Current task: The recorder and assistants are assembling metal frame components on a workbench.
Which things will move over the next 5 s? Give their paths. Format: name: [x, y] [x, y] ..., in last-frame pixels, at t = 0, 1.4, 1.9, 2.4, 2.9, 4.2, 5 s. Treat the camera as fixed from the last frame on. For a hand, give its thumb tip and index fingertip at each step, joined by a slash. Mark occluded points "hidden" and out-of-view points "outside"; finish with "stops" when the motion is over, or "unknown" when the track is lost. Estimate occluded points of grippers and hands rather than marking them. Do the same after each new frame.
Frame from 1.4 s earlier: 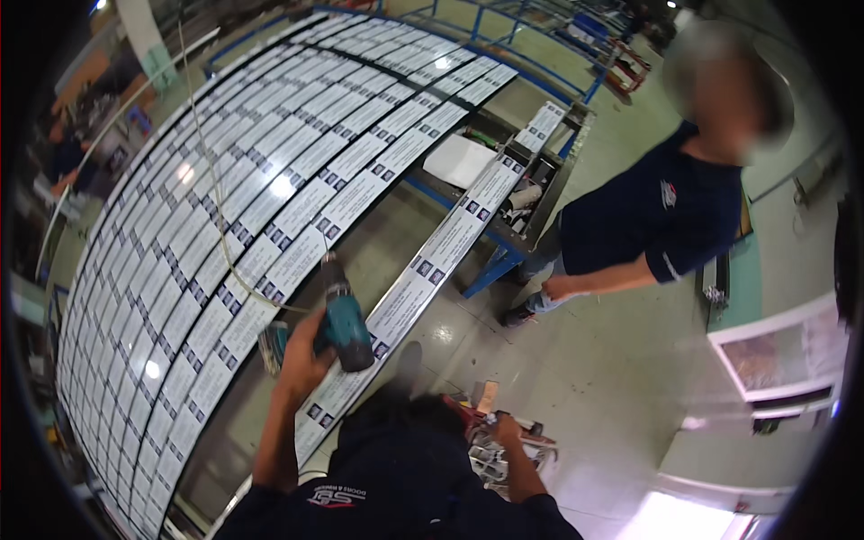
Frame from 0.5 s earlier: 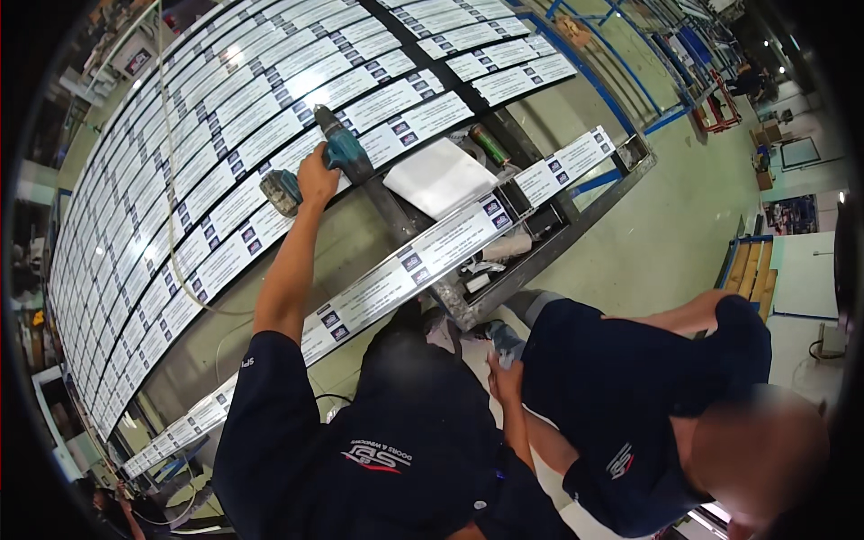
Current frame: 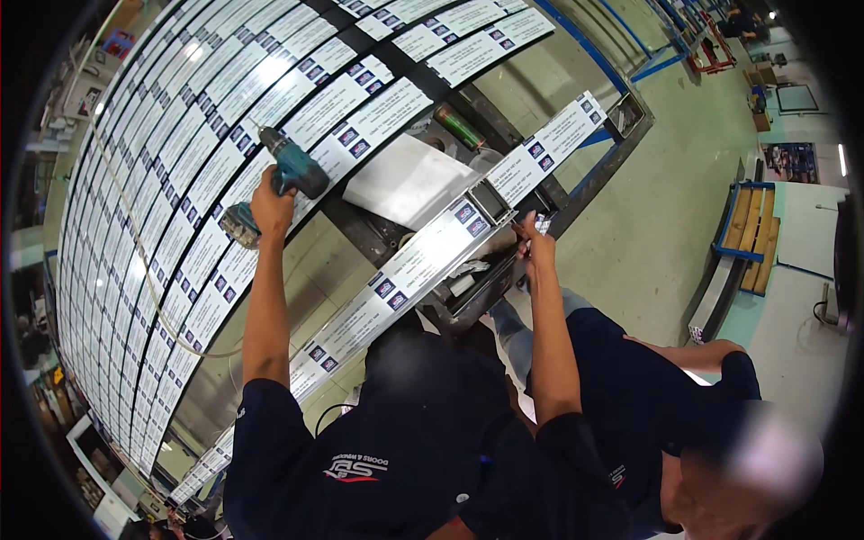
short aluminium profile offcut: hidden hidden [498, 239] [523, 268] [506, 251] [480, 203] [477, 204]
small silver metal bracket: [540, 224] [527, 267] [549, 262] [544, 248] [523, 237] [498, 186] [497, 186]
left hand: [293, 189]/[274, 167] [455, 215]/[451, 197] [497, 242]/[487, 232] [522, 296]/[527, 271] [511, 279]/[490, 229] [498, 223]/[476, 184] [497, 222]/[476, 183]
right hand: [530, 211]/[523, 226] [512, 252]/[508, 255] [533, 255]/[530, 255] [532, 252]/[514, 246] [510, 243]/[500, 244] [488, 201]/[485, 196] [488, 203]/[483, 198]

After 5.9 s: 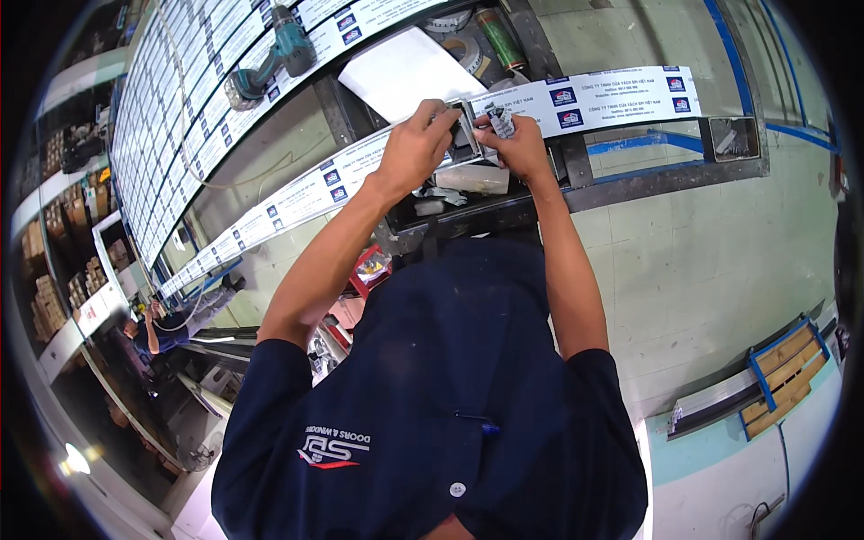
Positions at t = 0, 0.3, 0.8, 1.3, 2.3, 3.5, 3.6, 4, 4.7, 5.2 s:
short aluminium profile offcut: [459, 131] [460, 133] [462, 132] [455, 132] [459, 130] [459, 131] [458, 131] [449, 127] [439, 129] [459, 131]
small silver metal bracket: [501, 120] [500, 122] [504, 125] [512, 116] [500, 119] [488, 112] [486, 112] hidden hidden [490, 102]
left hand: [446, 131]/[458, 114] [442, 134]/[457, 114] [452, 120]/[463, 105] [447, 139]/[448, 125] [449, 161]/[455, 154] [453, 162]/[459, 154] [451, 162]/[459, 153] [446, 161]/[452, 151] [436, 131]/[430, 138] [449, 127]/[440, 138]
right hand: [476, 134]/[478, 128] [476, 133]/[478, 128] [478, 135]/[478, 129] [487, 125]/[496, 119] [478, 130]/[480, 122] [467, 128]/[465, 111] [464, 127]/[463, 108] [453, 129]/[467, 109] [443, 113]/[456, 106] [466, 107]/[472, 113]

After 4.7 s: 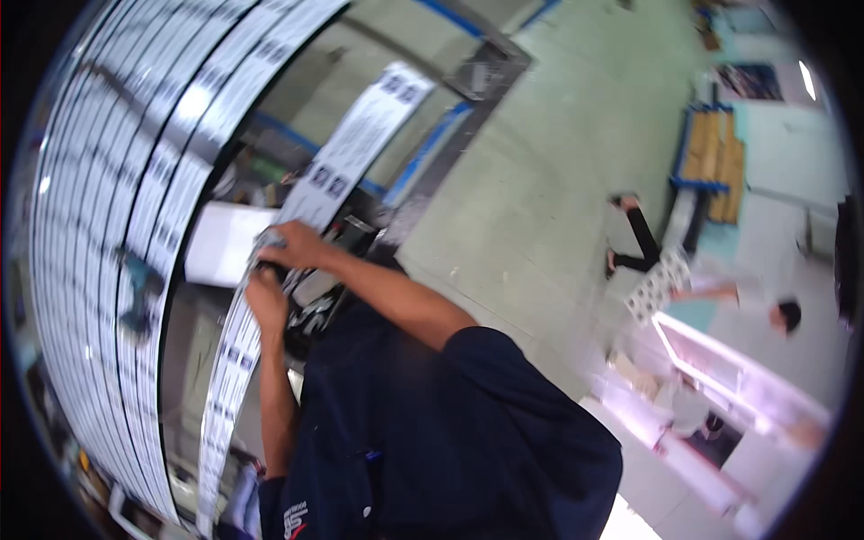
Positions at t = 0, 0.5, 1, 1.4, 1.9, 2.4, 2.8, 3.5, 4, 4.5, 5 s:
short aluminium profile offcut: [271, 263] [283, 255] [282, 256] [284, 256] [290, 259] [293, 254] [292, 251] [298, 248] [294, 250] [296, 244] [301, 236]
small silver metal bracket: hidden [287, 220] [312, 224] [292, 229] [296, 230] [302, 225] [294, 216] [307, 224] [298, 221] [294, 213] [300, 203]
left hand: [270, 266]/[271, 273] [275, 257]/[277, 269] [277, 262]/[271, 270] [281, 260]/[271, 268] [274, 254]/[277, 256] [276, 246]/[282, 256] [288, 254]/[285, 254] [298, 256]/[291, 259] [293, 253]/[289, 260] [293, 243]/[291, 257] [295, 237]/[288, 249]
right hand: [264, 250]/[272, 237] [273, 236]/[282, 236] [299, 242]/[302, 237] [279, 250]/[281, 232] [281, 245]/[289, 236] [287, 238]/[297, 236] [282, 233]/[294, 232] [298, 243]/[303, 231] [288, 241]/[299, 232] [281, 233]/[301, 226] [287, 225]/[307, 216]

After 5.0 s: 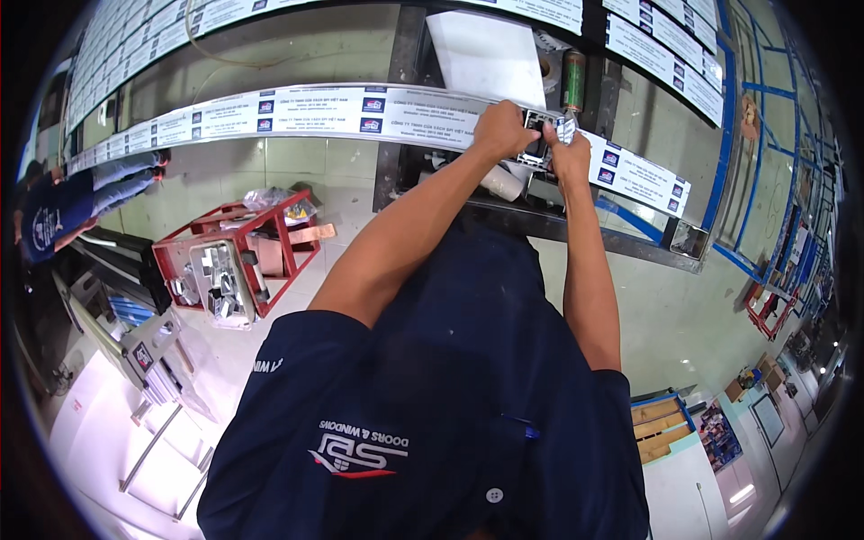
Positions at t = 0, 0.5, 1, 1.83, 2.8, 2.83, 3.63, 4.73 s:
small silver metal bracket: [567, 130] [556, 146] [563, 137] [557, 147] [560, 169] [560, 172] hidden [549, 184]
left hand: [537, 136]/[517, 130] [526, 153]/[514, 126] [531, 132]/[511, 128] [522, 152]/[515, 126] [509, 152]/[532, 140] [506, 154]/[531, 143] [512, 161]/[526, 130] [493, 171]/[521, 157]
right hand: [542, 122]/[552, 137] [534, 150]/[545, 144] [537, 137]/[543, 136] [532, 157]/[548, 139] [555, 174]/[548, 154] [557, 179]/[546, 159] [570, 167]/[536, 140] [552, 188]/[538, 160]

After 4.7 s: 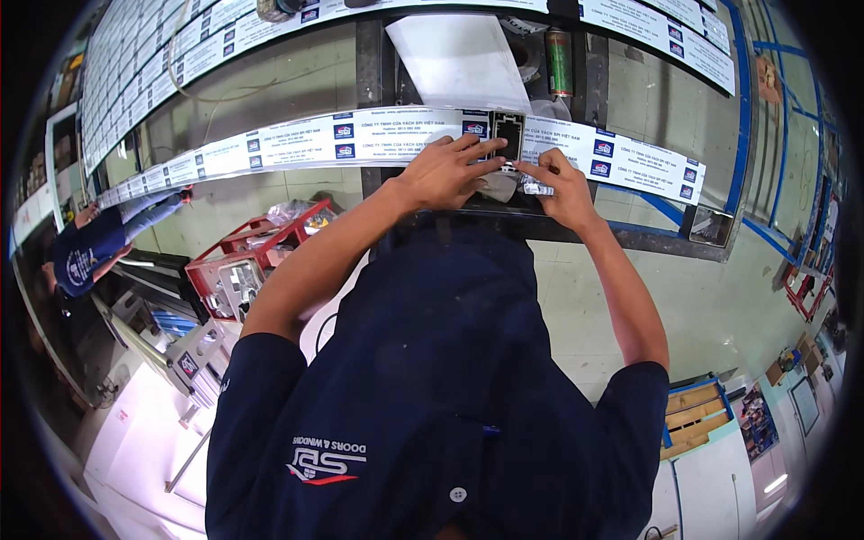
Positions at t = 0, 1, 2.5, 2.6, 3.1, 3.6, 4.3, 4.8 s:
small silver metal bracket: [536, 188] [537, 189] [521, 120] stops
small silver metal bracket: hidden [513, 178] [476, 114] [476, 113] [489, 109] [458, 111] [482, 112] [484, 116]
left hand: [473, 181]/[500, 163] [510, 188]/[506, 169] [477, 126]/[476, 110] [475, 124]/[474, 108] [484, 126]/[476, 117] [469, 119]/[455, 109] [480, 127]/[474, 114] [479, 128]/[469, 118]
right hand: [542, 190]/[519, 164] [520, 190]/[512, 189] [510, 122]/[511, 103] stops

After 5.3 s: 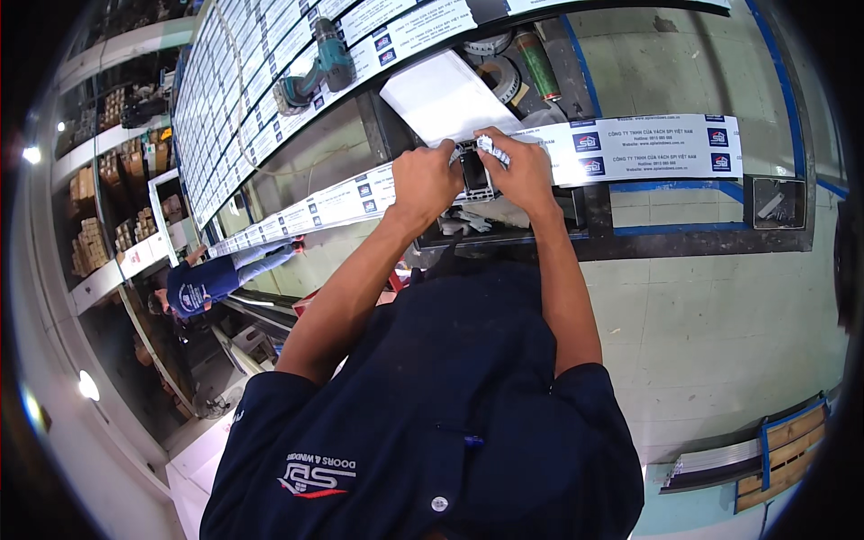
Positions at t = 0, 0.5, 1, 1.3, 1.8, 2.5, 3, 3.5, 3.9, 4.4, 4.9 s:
small silver metal bracket: [493, 151] [493, 152] [493, 152] [493, 150] [494, 152] [492, 151] [492, 153] [520, 143] [534, 141] [538, 148] hidden
small silver metal bracket: [459, 147] [450, 148] [459, 147] [457, 148] [454, 149] [452, 148] [464, 144] [413, 175] [425, 179] [400, 186] [400, 186]
left hand: [457, 165]/[448, 157] [448, 161]/[445, 149] [452, 160]/[445, 150] [452, 163]/[453, 153] [451, 161]/[446, 149] [452, 158]/[439, 150] [456, 159]/[446, 151] [418, 182]/[414, 171] [435, 192]/[429, 180] [474, 218]/[466, 180] [483, 203]/[492, 186]
right hand: [482, 153]/[479, 131] [484, 156]/[480, 137] [482, 153]/[479, 131] [484, 155]/[479, 135] [480, 152]/[479, 132] [480, 153]/[478, 133] [481, 156]/[479, 134] [506, 145]/[509, 129] [529, 145]/[533, 123] [529, 155]/[534, 127] [520, 203]/[500, 180]

